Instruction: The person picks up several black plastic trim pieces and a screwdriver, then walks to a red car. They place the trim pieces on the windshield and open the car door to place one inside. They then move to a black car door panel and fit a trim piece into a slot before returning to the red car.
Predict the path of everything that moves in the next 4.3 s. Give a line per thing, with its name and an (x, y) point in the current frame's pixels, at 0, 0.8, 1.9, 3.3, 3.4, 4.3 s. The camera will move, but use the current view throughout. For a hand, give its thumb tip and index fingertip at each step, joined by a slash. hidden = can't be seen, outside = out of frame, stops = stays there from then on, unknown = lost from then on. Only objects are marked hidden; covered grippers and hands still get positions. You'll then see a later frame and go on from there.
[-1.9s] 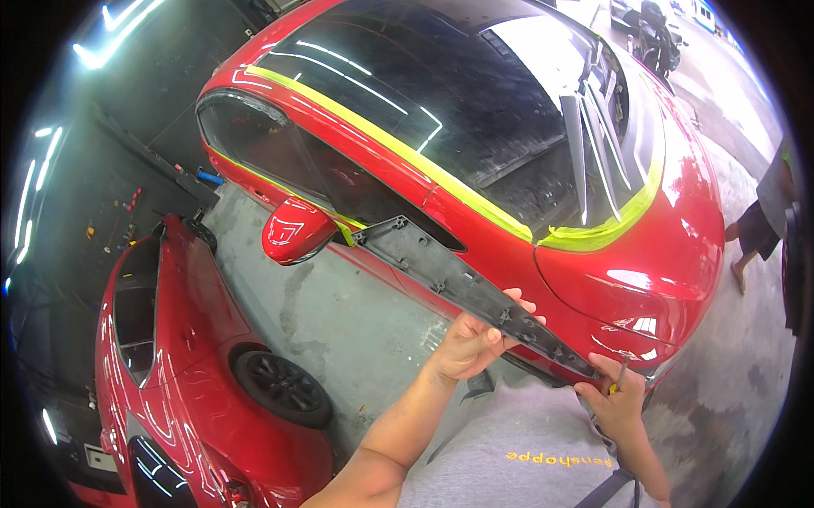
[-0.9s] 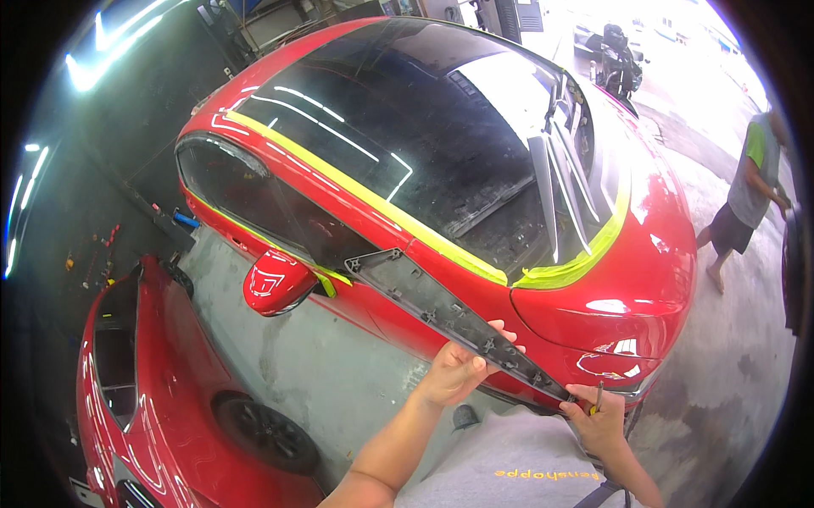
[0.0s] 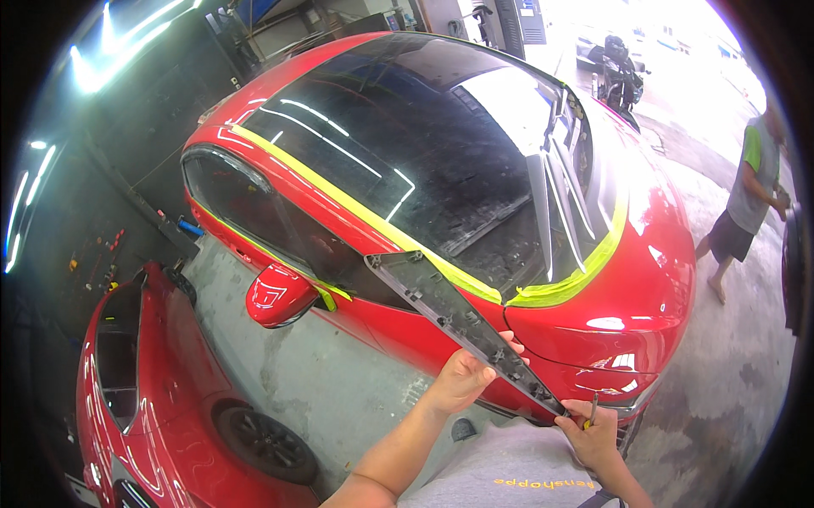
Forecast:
black trim piece with silver edge: (452, 317) (449, 318) (297, 374) (357, 139) (368, 128) (439, 128)
yellow and black screwdriver: (589, 420) (585, 427) (558, 406) (568, 398) (580, 394) (620, 381)
left hand: (492, 373)/(509, 333) (492, 382)/(507, 337) (339, 427)/(338, 389) (375, 143)/(355, 149) (385, 133)/(361, 145) (393, 146)/(398, 124)
right hand: (557, 424)/(567, 405) (553, 428)/(562, 409) (536, 428)/(538, 411) (562, 408)/(550, 404) (575, 403)/(564, 401) (616, 383)/(605, 384)

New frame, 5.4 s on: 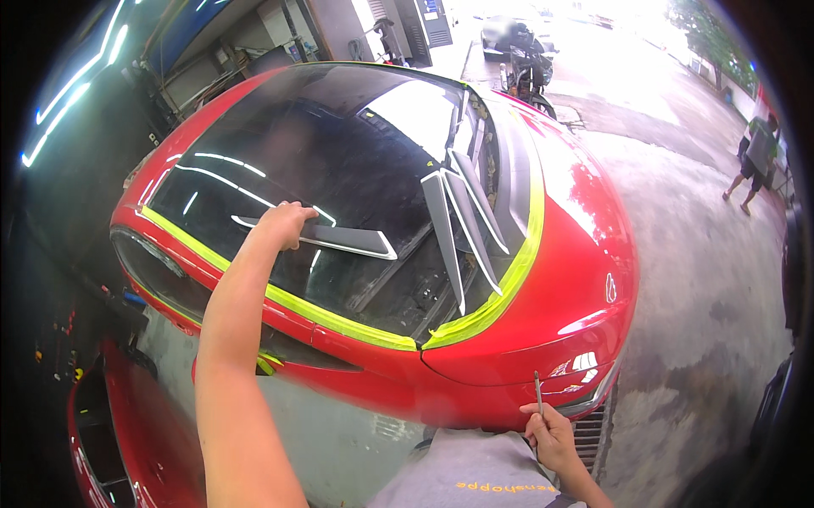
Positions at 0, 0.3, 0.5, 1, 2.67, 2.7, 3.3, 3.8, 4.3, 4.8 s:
black trim piece with silver edge: (444, 235) (444, 235) (444, 235) (398, 234) (375, 271) (361, 256) (333, 183) (353, 207) stops
yellow and black screwdriver: (539, 406) (543, 409) (550, 408) (553, 404) (503, 414) (507, 411) (531, 411) (551, 405) (543, 400) (566, 409)
left hand: (291, 245)/(313, 217) (424, 241)/(407, 221) (460, 264)/(432, 232) (402, 262)/(407, 246) (407, 356)/(400, 311) (392, 344)/(381, 299) (278, 191)/(304, 171) (305, 211)/(327, 198) (311, 213)/(329, 194) (479, 233)/(450, 217)
right hand: (534, 415)/(524, 412) (529, 420)/(528, 410) (533, 418)/(533, 406) (536, 412)/(536, 400) (470, 435)/(481, 398) (472, 434)/(484, 396) (499, 425)/(511, 396) (519, 413)/(533, 389) (510, 410)/(522, 385) (537, 412)/(549, 391)

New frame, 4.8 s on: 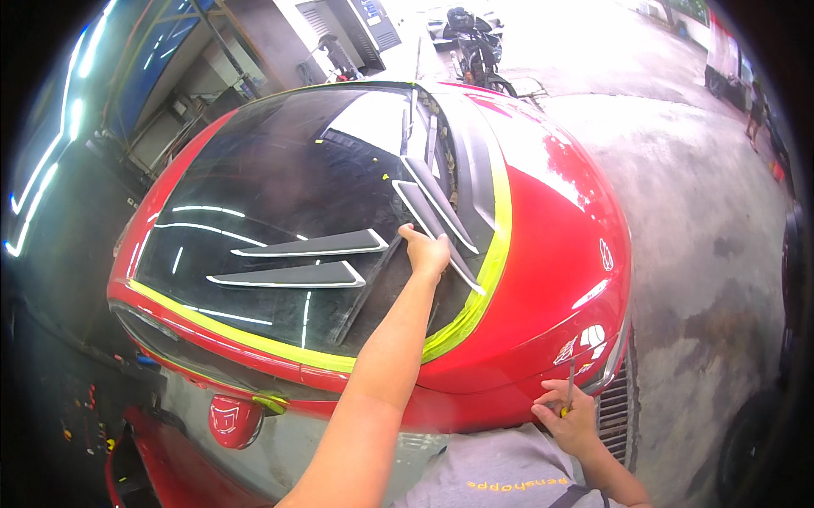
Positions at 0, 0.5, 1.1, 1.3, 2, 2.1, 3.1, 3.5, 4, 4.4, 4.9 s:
black trim piece with silver edge: (431, 226) (429, 226) (377, 261) (364, 265) (351, 280) (348, 284) (285, 208) (332, 205) (337, 207) (350, 203) (350, 203)
yellow and black screwdriver: (567, 401) (568, 399) (541, 401) (535, 405) (531, 410) (530, 410) (552, 407) (570, 403) (567, 396) (566, 391) (589, 400)
left hand: (443, 237)/(411, 228) (444, 237)/(421, 240) (376, 282)/(399, 261) (367, 299)/(397, 270) (355, 324)/(396, 297) (356, 330)/(398, 303) (284, 226)/(271, 206) (315, 219)/(315, 204) (325, 227)/(325, 210) (360, 204)/(356, 182) (455, 210)/(424, 199)
right hand: (536, 410)/(545, 386) (535, 412)/(542, 390) (510, 418)/(514, 394) (505, 425)/(509, 402) (503, 428)/(507, 404) (503, 428)/(506, 405) (523, 420)/(529, 400) (540, 408)/(549, 389) (538, 400)/(547, 381) (538, 399)/(545, 381) (562, 403)/(571, 386)

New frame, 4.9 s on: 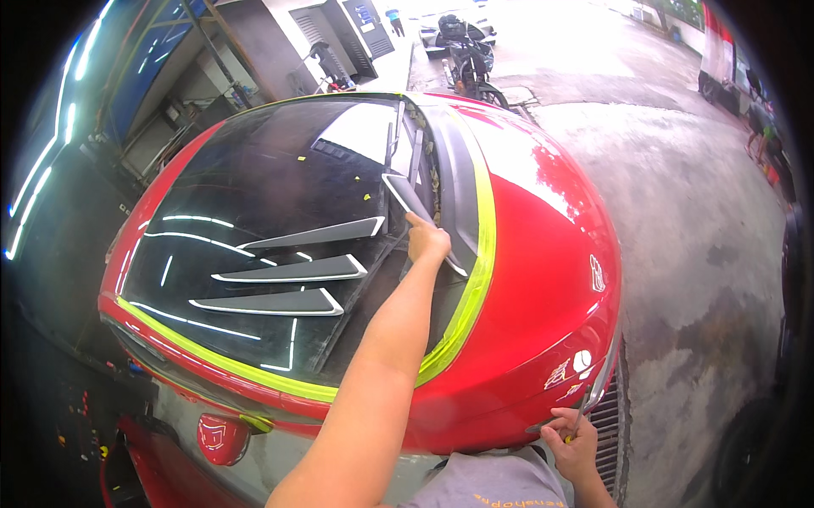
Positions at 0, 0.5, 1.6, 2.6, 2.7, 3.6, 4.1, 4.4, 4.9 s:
black trim piece with silver edge: (417, 212) (397, 217) outside (186, 500) (183, 492) (127, 437) (115, 417) (108, 383) (112, 361)
yellow and black screwdriver: (572, 429) (582, 418) outside (202, 499) (198, 492) (140, 437) (128, 417) (120, 388) (121, 377)
red rear car door: hidden hidden (153, 355) (153, 355) (153, 355) (153, 355) (153, 355) (153, 350) (162, 395)
left hand: (440, 231)/(409, 220) (394, 221)/(400, 221) outside (210, 507)/outside (204, 499)/(200, 501) (141, 437)/(138, 439) (128, 417)/(125, 419) (120, 387)/(117, 388) (122, 377)/(119, 373)
right hand: (545, 432)/(554, 414) (554, 429)/(560, 411) outside (192, 492)/(200, 496) (185, 487)/(192, 487) (152, 412)/(156, 409) (137, 368)/(137, 363) (138, 368)/(140, 364) (135, 401)/(134, 397)

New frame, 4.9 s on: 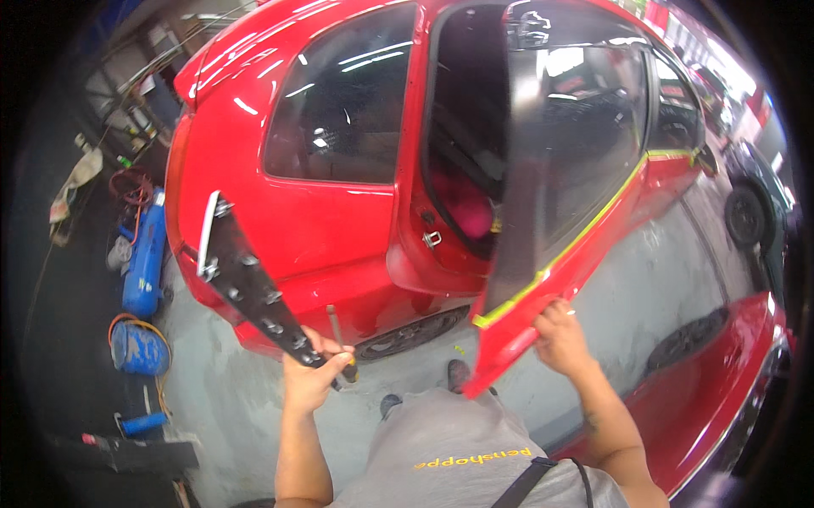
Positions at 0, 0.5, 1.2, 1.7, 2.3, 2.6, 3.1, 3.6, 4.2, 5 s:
black trim piece with silver edge: (261, 298) (349, 302) (456, 278) (495, 242) (563, 206) (538, 178) (571, 164) (602, 205) (590, 199) (599, 266)
yellow and black screwdriver: (343, 353) (370, 372) (450, 335) (498, 293) (558, 264) (564, 255) (583, 196) (611, 230) (598, 226) (599, 299)
red rear car door: (566, 254) (652, 297) (656, 298) (642, 292) (639, 246) stops
black door panel with white padding: hidden (486, 142) (486, 142) (486, 142) (486, 142) (486, 142) (486, 142) (490, 147) (499, 147) (514, 196)
left hand: (346, 355)/(318, 348) (366, 381)/(350, 364) (442, 344)/(435, 327) (490, 305)/(482, 290) (559, 264)/(548, 253) (535, 230)/(521, 223) (553, 213)/(548, 191) (464, 115)/(466, 122) (457, 129)/(463, 127) (474, 175)/(480, 171)
right hand: (540, 335)/(536, 322) (688, 441)/(700, 414) (687, 402)/(708, 428) (672, 431)/(692, 445) (545, 284)/(562, 252) (539, 250)/(544, 254) (560, 185)/(568, 194) (589, 222)/(596, 229) (579, 218)/(588, 229) (582, 289)/(589, 301)

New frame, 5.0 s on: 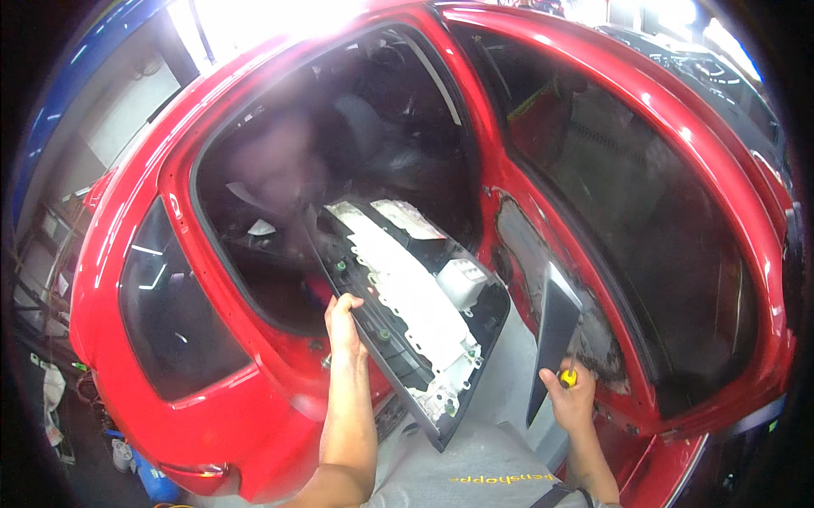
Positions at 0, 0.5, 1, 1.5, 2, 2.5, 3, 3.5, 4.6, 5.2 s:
black trim piece with silver edge: (555, 333) (554, 347) (563, 378) (532, 403) (669, 430) (687, 410) (496, 432) (543, 452) (674, 232) (679, 171)
yellow and black screwdriver: (570, 373) (569, 382) (571, 410) (539, 431) (663, 451) (679, 439) (513, 464) (544, 491) (682, 260) (688, 186)
red rear car door: (604, 273) (604, 273) (604, 273) (604, 273) (604, 273) (604, 273) (484, 186) (325, 202) stops
black door panel with white padding: (410, 305) (395, 348) (384, 400) (376, 411) (370, 401) (385, 421) (389, 445) (393, 440) (535, 229) (579, 155)
left hand: (353, 301)/(361, 289) (321, 376)/(336, 347) (320, 477)/(333, 436) (329, 492)/(334, 458) (314, 469)/(319, 438) (318, 485)/(326, 463) (313, 497)/(319, 475) (320, 490)/(325, 466) (504, 252)/(510, 232) (569, 145)/(569, 138)
right hand: (543, 374)/(558, 380) (548, 385)/(554, 386) (549, 408)/(560, 416) (518, 424)/(526, 426) (661, 441)/(666, 424) (672, 429)/(679, 405) (468, 467)/(498, 455) (512, 490)/(514, 462) (667, 251)/(670, 251) (677, 178)/(680, 181)

